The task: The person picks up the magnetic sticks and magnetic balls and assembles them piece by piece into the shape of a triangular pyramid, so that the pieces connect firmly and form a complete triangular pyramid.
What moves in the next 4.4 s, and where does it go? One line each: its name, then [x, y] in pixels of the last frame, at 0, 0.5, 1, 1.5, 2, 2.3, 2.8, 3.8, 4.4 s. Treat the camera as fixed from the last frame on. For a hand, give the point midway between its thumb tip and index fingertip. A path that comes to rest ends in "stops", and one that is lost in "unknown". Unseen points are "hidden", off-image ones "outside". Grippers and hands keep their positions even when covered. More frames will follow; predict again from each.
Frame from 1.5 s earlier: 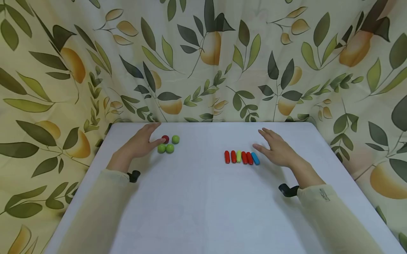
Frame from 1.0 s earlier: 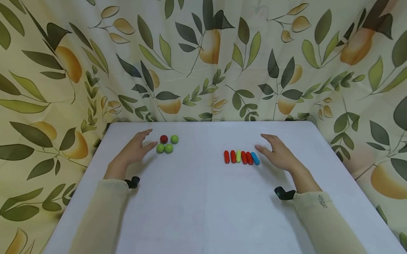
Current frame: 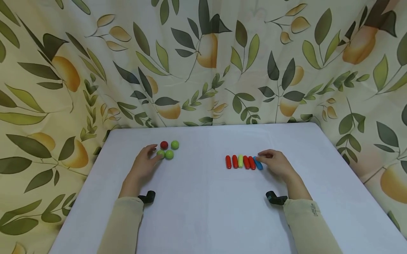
green magnetic ball: [161, 154] [161, 154] [160, 154] [160, 153] [159, 152] [158, 151] [159, 149] [173, 144] [191, 152]
blue magnetic stick: [258, 163] [258, 163] [257, 163] [257, 159] [257, 157] [257, 155] [255, 149] [244, 149] [237, 153]
left hand: [167, 150] [169, 153] [169, 152] [168, 152] [167, 151] [167, 150] [167, 147] [180, 143] [200, 152]
right hand: [264, 155] [264, 157] [263, 158] [263, 159] [264, 157] [263, 155] [261, 150] [250, 150] [243, 153]

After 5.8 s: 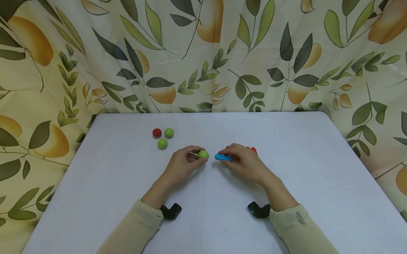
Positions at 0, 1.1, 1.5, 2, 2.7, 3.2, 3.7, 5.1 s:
green magnetic ball: [203, 155] [205, 159] [203, 159] [203, 163] [204, 165] [203, 165] [203, 164] [201, 161]
blue magnetic stick: [223, 157] [218, 161] [215, 160] [217, 165] [216, 167] [216, 166] [215, 165] [211, 155]
red magnetic stick: [254, 150] [254, 150] [254, 150] [254, 150] [254, 150] [256, 156] [256, 155] [233, 154]
left hand: [213, 155] [215, 159] [212, 159] [212, 163] [212, 166] [212, 166] [211, 165] [210, 162]
right hand: [227, 159] [230, 159] [241, 151] [254, 146] [261, 149] [260, 150] [261, 151] [239, 155]

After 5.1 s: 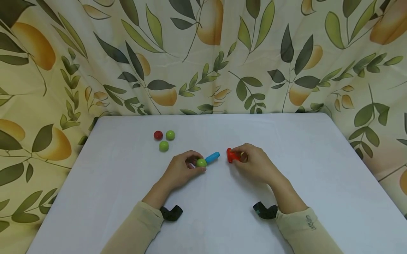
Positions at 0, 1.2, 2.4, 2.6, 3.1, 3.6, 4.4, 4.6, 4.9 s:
red magnetic stick: [234, 156] [219, 167] [216, 170] stops
right hand: [240, 157] [223, 167] [220, 171] stops

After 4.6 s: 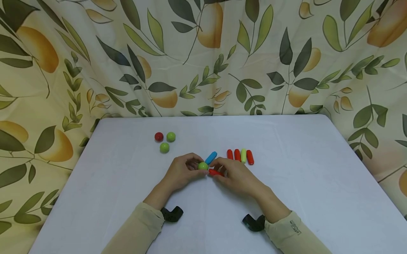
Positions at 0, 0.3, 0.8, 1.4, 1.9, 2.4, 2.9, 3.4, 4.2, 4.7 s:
green magnetic ball: [203, 167] [203, 166] [203, 168] [207, 172] [211, 178] [210, 177] [209, 177] [209, 178] [214, 177] [215, 172]
blue magnetic stick: [211, 157] [211, 157] [211, 159] [211, 162] [209, 167] [207, 169] [202, 169] [203, 169] [201, 172] [205, 171]
red magnetic stick: [214, 172] [215, 172] [214, 172] [219, 172] [220, 172] [218, 172] [215, 171] [217, 169] [214, 164] [213, 160]
left hand: [213, 167] [213, 168] [213, 169] [218, 170] [219, 177] [218, 176] [216, 177] [216, 174] [215, 172] [209, 161]

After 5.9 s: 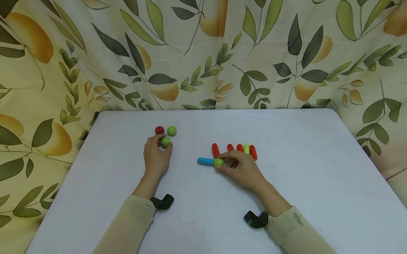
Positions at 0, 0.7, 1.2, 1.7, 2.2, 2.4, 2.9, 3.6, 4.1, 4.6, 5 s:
green magnetic ball: [165, 142] [176, 144] [185, 148] [191, 155] [193, 159] [193, 160] [194, 163] stops
red magnetic ball: [160, 131] [160, 131] [160, 131] [160, 131] [160, 131] [160, 131] [160, 131] [160, 131] [157, 137] [160, 133] [168, 134]
left hand: [176, 139] [186, 142] [195, 147] [201, 155] [203, 159] [203, 161] [204, 162] [169, 134] [168, 134] [171, 131] [179, 131]

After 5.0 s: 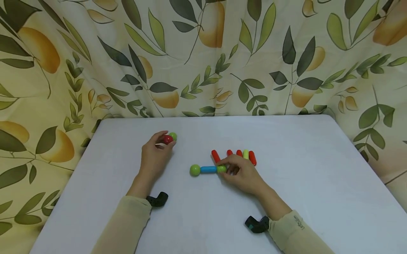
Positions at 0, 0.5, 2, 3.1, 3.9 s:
red magnetic stick: [216, 157] [216, 157] [209, 162] stops
green magnetic ball: [195, 170] [195, 171] [202, 183] [206, 183] [206, 183]
red magnetic ball: [168, 140] [182, 150] [195, 160] stops
left hand: [179, 137] [194, 151] [205, 159] stops
right hand: [226, 170] [226, 171] [224, 166] [225, 163] [236, 154]

